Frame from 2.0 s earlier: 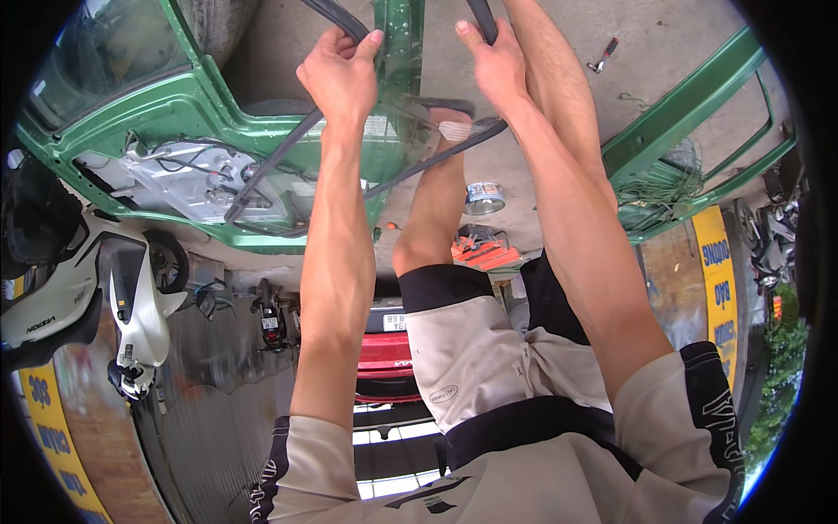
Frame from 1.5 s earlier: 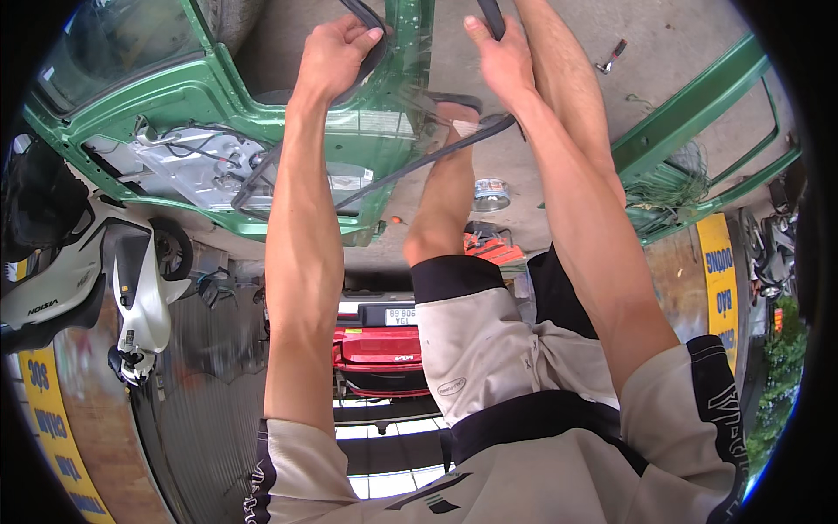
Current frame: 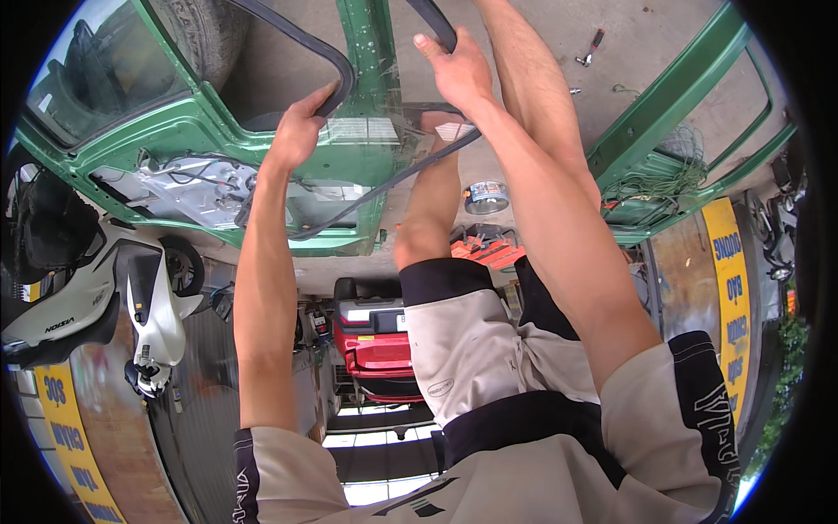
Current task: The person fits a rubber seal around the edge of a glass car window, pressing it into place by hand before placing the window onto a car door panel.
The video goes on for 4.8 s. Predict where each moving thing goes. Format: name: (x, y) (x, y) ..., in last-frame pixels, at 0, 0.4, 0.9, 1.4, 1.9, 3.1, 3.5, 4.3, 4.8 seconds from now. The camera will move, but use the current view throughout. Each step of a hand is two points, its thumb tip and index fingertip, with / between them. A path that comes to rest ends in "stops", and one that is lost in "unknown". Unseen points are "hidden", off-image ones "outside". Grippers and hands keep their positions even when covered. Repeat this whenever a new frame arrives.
glass car window with black rubber seal: (393, 100) (399, 88) (385, 120) (375, 126) (349, 146) (402, 56) (396, 63) stops
left hand: (328, 122)/(333, 80) (369, 120)/(333, 111) (391, 168)/(394, 163) (399, 153)/(410, 146) (391, 153)/(406, 145) (317, 102)/(324, 91) (309, 20)/(294, 11) (322, 33)/(317, 7) (323, 29)/(312, 22)
right hand: (415, 37)/(445, 47) (421, 35)/(449, 44) (365, 92)/(342, 58) (319, 133)/(299, 102) (287, 160)/(264, 135) outside (375, 2)/outside (369, 6)/outside (370, 4)/outside

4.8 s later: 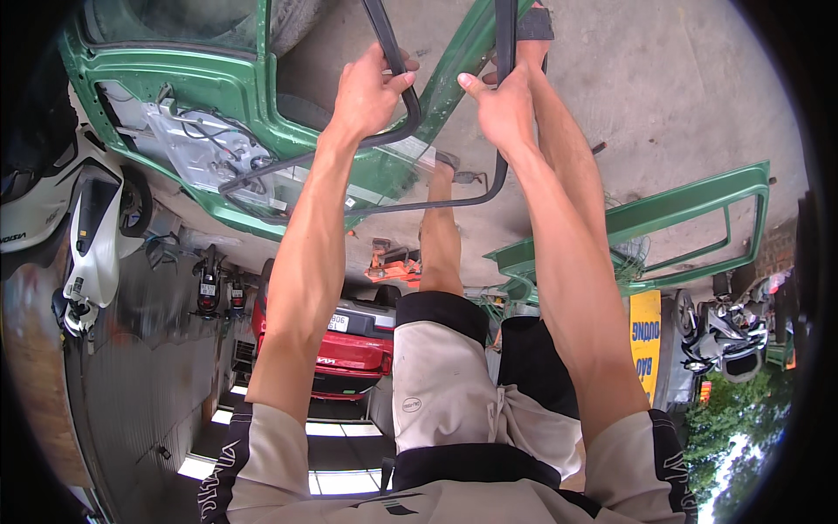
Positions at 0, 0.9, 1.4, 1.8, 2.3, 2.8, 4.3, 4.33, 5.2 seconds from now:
glass car window with black rubber seal: (452, 138) (451, 131) (449, 118) (451, 123) (451, 125) (456, 117) (463, 48) (464, 47) (464, 55)
left hand: (413, 76)/(404, 61) (425, 67)/(406, 63) (421, 18)/(397, 5) outside/(411, 9) (429, 2)/(415, 13) outside/(414, 19) outside outside outside
right hand: (460, 75)/(501, 65) (459, 74)/(500, 61) (459, 80)/(494, 69) (460, 80)/(497, 67) (461, 78)/(498, 65) (463, 81)/(500, 68) outside outside outside

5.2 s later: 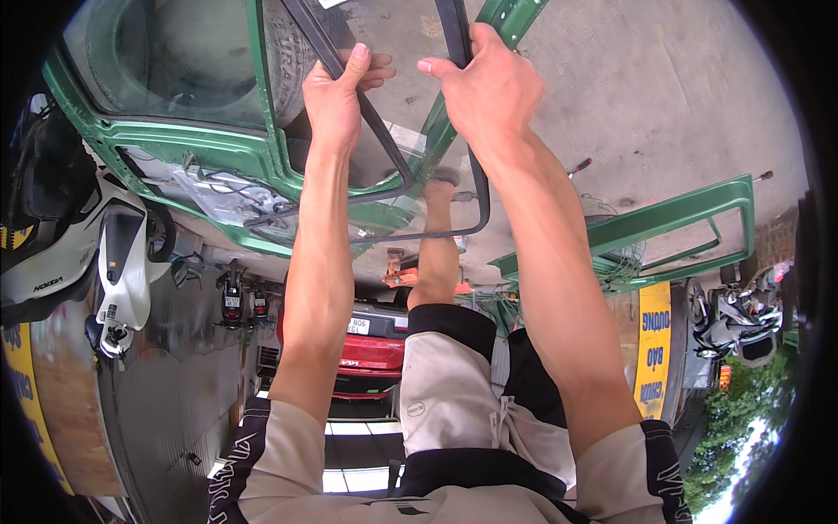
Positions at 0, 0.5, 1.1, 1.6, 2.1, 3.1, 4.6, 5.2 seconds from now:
left hand: (363, 42)/(367, 51) (313, 41)/(361, 39) (364, 51)/(370, 57) (314, 50)/(333, 38) (328, 47)/(340, 39) (346, 75)/(338, 58) (350, 77)/(342, 65) (351, 72)/(330, 61)

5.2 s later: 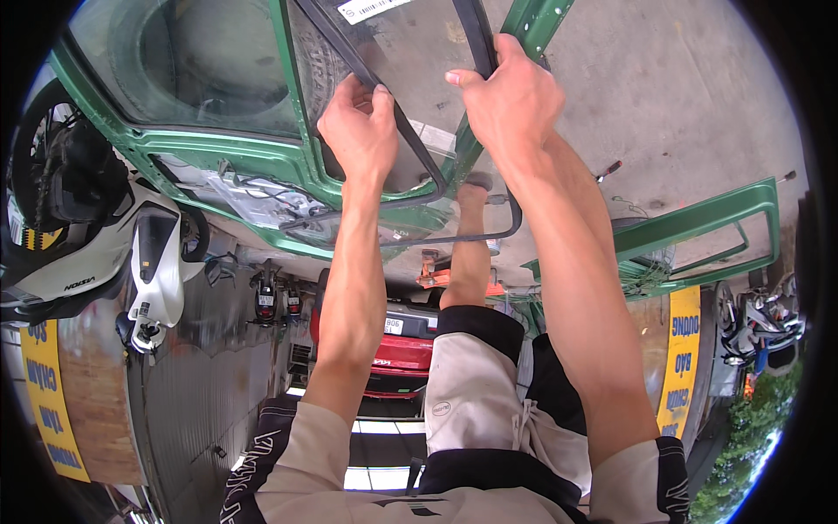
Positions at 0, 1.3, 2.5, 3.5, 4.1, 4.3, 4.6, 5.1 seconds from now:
glass car window with black rubber seal: (463, 160) (455, 157) (460, 159) (463, 158) (469, 173) (468, 179) (461, 183) (472, 193)
left hand: (381, 85)/(360, 73) (370, 46)/(366, 68) outside/(371, 19) outside (444, 130)/(418, 116) (387, 98)/(396, 84) (206, 35)/outside (302, 49)/(376, 14)
right hand: (453, 73)/(490, 66) (463, 70)/(493, 58) (458, 75)/(491, 62) (464, 80)/(494, 47) (462, 80)/(498, 39) (461, 80)/(497, 35) (474, 78)/(501, 34) (485, 89)/(512, 39)

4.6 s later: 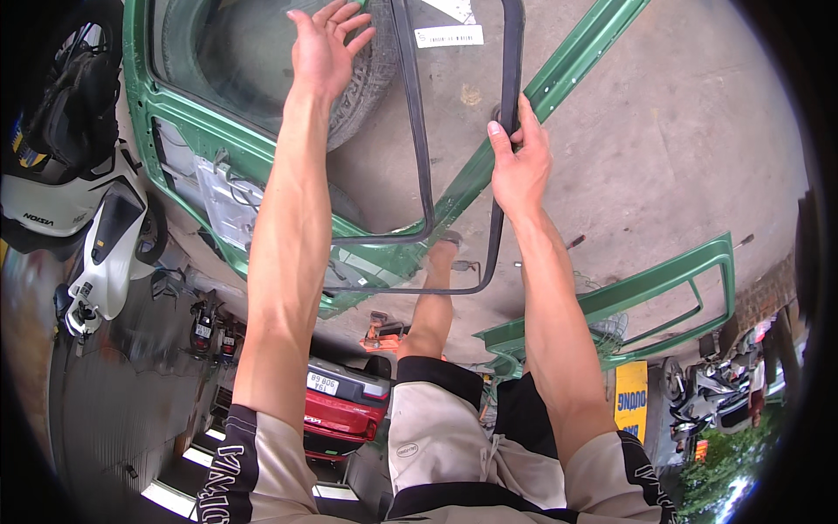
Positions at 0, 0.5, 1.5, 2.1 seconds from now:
glass car window with black rubber seal: (461, 216) (465, 230) (462, 238) (467, 231)
left hand: (296, 9)/(339, 3) (359, 62)/(421, 58) (425, 146)/(444, 140) (418, 173)/(419, 163)
right hand: (492, 127)/(521, 97) (497, 139)/(526, 103) (514, 188)/(500, 191) (507, 191)/(505, 184)

